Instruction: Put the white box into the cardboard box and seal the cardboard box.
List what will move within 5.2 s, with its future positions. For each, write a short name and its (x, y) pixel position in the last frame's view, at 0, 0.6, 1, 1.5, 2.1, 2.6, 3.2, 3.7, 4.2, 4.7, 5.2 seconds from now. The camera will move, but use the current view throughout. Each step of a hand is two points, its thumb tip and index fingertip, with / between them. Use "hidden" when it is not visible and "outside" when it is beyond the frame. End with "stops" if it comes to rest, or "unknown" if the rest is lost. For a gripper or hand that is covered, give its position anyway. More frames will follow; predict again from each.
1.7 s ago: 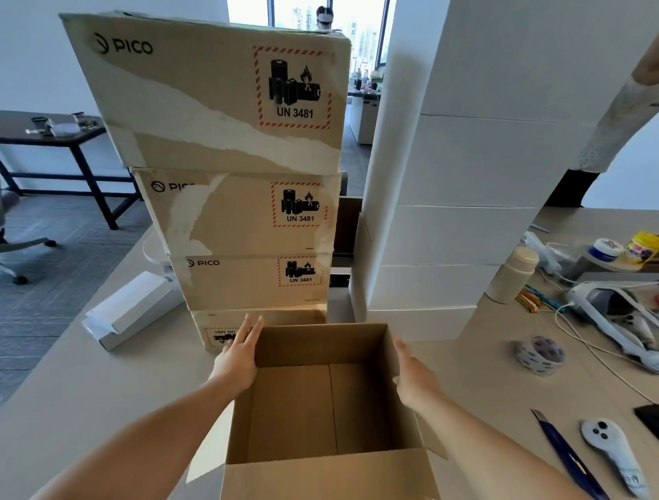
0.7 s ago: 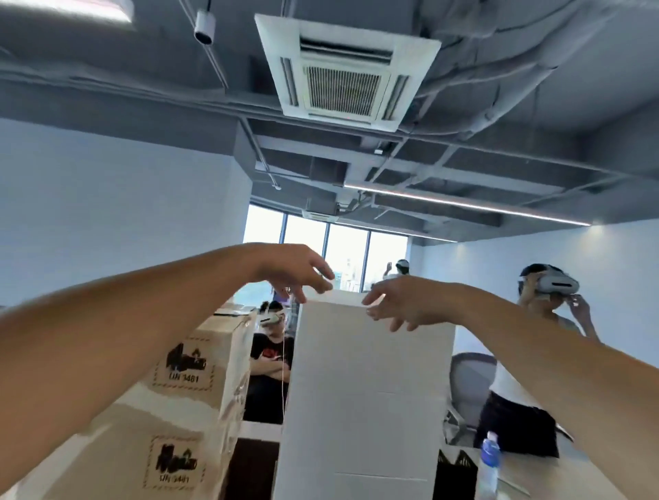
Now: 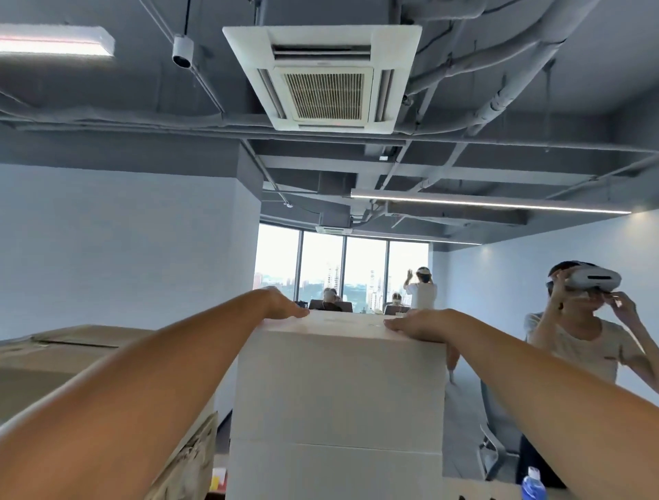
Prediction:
white box: (342, 376) (341, 374) (290, 363) outside outside outside outside outside stops
left hand: (310, 310)/(278, 296) (313, 311)/(270, 304) (268, 289)/(233, 268) outside/(34, 471) outside outside outside outside outside outside outside
right hand: (385, 320)/(408, 320) (381, 319)/(405, 321) (373, 305)/(412, 281) outside outside outside outside outside outside outside outside

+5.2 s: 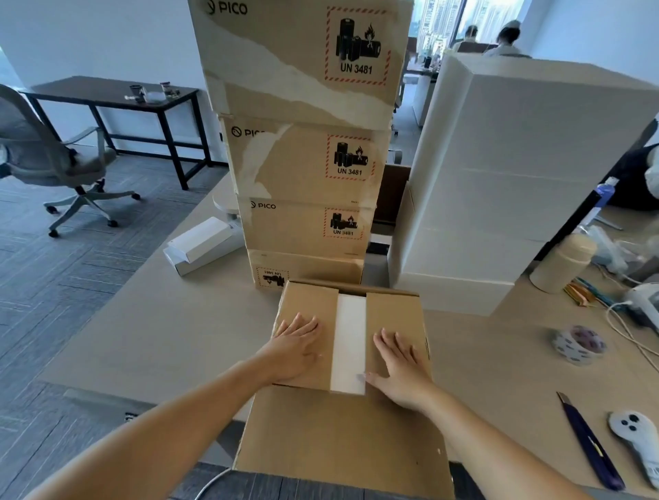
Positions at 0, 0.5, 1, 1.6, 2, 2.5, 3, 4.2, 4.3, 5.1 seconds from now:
brown cardboard box: (347, 376) (346, 385) (345, 387) (349, 368) (348, 354) (351, 359) (349, 361) (353, 371) (351, 371) (348, 366)
left hand: (318, 352)/(320, 319) outside/(330, 389) (291, 489)/(326, 389) (313, 341)/(301, 343) (322, 337)/(309, 294) (323, 345)/(304, 292) (303, 278)/(302, 291) (335, 349)/(327, 321) (338, 353)/(329, 326) (336, 347)/(337, 330)
right hand: (362, 370)/(376, 330) outside/(349, 402) outside/(349, 406) (384, 350)/(391, 358) (377, 347)/(397, 295) (383, 359)/(419, 300) (398, 293)/(411, 303) (388, 335)/(383, 329) (382, 345)/(377, 329) (377, 351)/(374, 330)

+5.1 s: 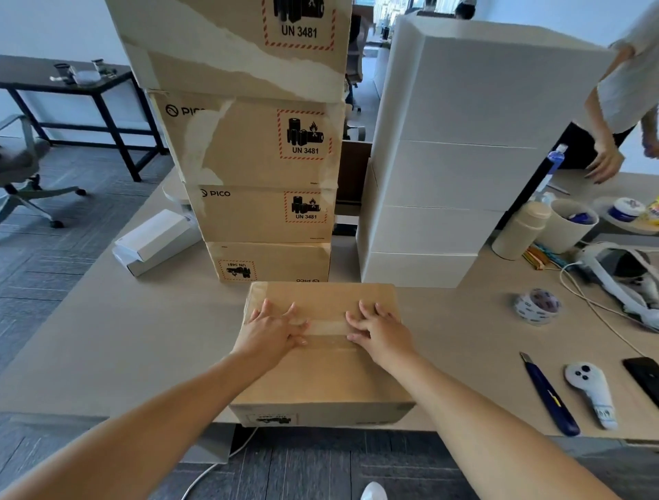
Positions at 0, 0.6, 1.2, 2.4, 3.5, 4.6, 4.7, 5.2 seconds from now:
roll of clear packing tape: (536, 306) (536, 306) (540, 304) (495, 276) (310, 317) (292, 314) (289, 314) (283, 316)
left hand: (306, 334)/(307, 317) (399, 302)/(397, 295) (516, 295)/(511, 282) (468, 257)/(473, 255) (242, 307)/(264, 307) (209, 326)/(210, 328) (209, 328)/(210, 328) (214, 316)/(210, 323)
right hand: (349, 333)/(345, 313) (464, 334)/(454, 328) (552, 318)/(544, 304) (521, 278)/(517, 279) (318, 299)/(319, 308) (283, 331)/(279, 291) (279, 330)/(275, 291) (268, 330)/(266, 293)

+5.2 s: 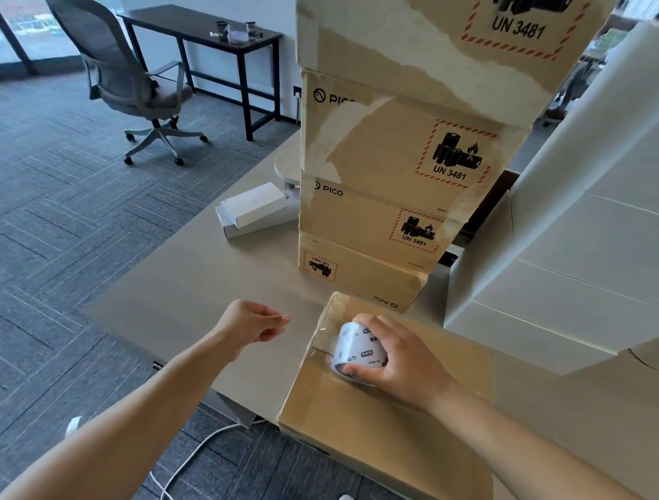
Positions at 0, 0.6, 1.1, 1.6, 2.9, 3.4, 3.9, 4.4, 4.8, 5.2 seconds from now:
roll of clear packing tape: (360, 352) (366, 357) (363, 354) (362, 351) (363, 351) (375, 354) (404, 370) (419, 380) (404, 379) (399, 379)
left hand: (289, 318)/(283, 322) (266, 319)/(261, 323) (271, 327)/(264, 336) (302, 353)/(303, 358) (324, 353)/(312, 310) (349, 400)/(336, 321) (349, 403)/(336, 333) (349, 404)/(340, 328) (347, 399)/(353, 341) (343, 387)/(354, 349)
right hand: (344, 368)/(351, 320) (342, 367)/(360, 331) (332, 366)/(357, 332) (331, 364)/(355, 328) (340, 365)/(360, 320) (363, 369)/(388, 327) (397, 377)/(403, 335) (421, 379)/(413, 337) (395, 387)/(405, 348) (400, 385)/(402, 353)

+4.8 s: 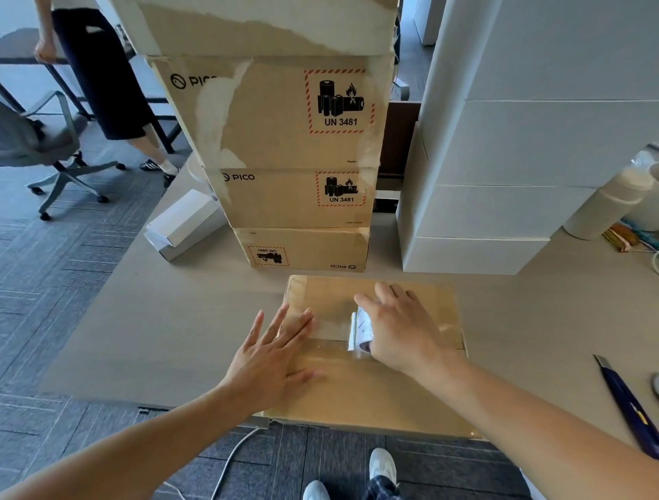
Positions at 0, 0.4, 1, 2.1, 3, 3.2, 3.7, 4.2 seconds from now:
roll of clear packing tape: (366, 331) (360, 333) (353, 335) (442, 322) (503, 345) (502, 358) (510, 369) (514, 377)
left hand: (320, 369)/(312, 314) (315, 360)/(316, 322) (361, 360)/(332, 305) (371, 365)/(347, 316) (375, 368)/(349, 313) (379, 370)/(352, 311) (409, 381)/(369, 313) (410, 385)/(379, 316)
right hand: (360, 342)/(359, 303) (363, 338)/(357, 309) (357, 329)/(349, 302) (464, 334)/(459, 284) (516, 359)/(506, 304) (526, 382)/(504, 316) (540, 379)/(514, 327) (544, 386)/(516, 335)

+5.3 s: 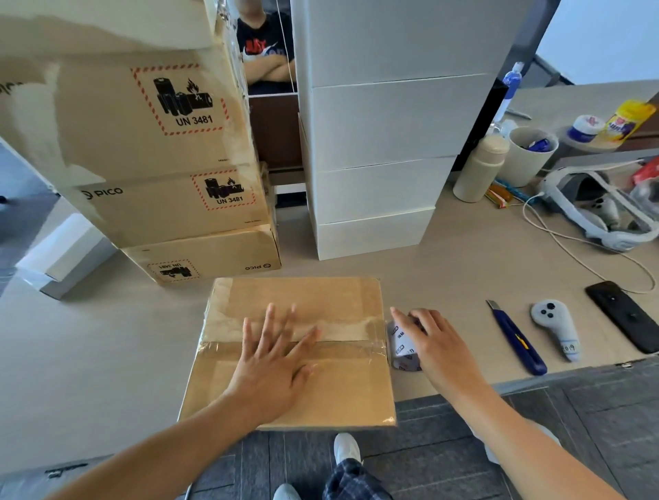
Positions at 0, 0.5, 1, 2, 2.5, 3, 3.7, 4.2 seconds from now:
brown cardboard box: (292, 350) (292, 350) (293, 340) (306, 337) (309, 332) (320, 334) stops
roll of clear packing tape: (406, 344) (411, 335) (412, 323) (434, 320) (430, 331) (434, 326) (439, 325) (441, 328)
blue utility knife: (517, 338) (517, 338) (517, 338) (517, 338) (517, 338) (517, 338) (522, 338) (469, 285)
left hand: (312, 362)/(315, 325) (351, 365)/(353, 323) (412, 354)/(373, 296) (413, 340)/(397, 293) (410, 335)/(407, 293) (434, 332)/(409, 335) (426, 321)/(417, 315) (426, 325)/(418, 320)
right hand: (425, 368)/(400, 313) (430, 353)/(406, 306) (417, 323)/(407, 280) (434, 332)/(424, 300) (438, 345)/(430, 308) (443, 340)/(432, 303) (503, 335)/(512, 329) (462, 286)/(456, 282)

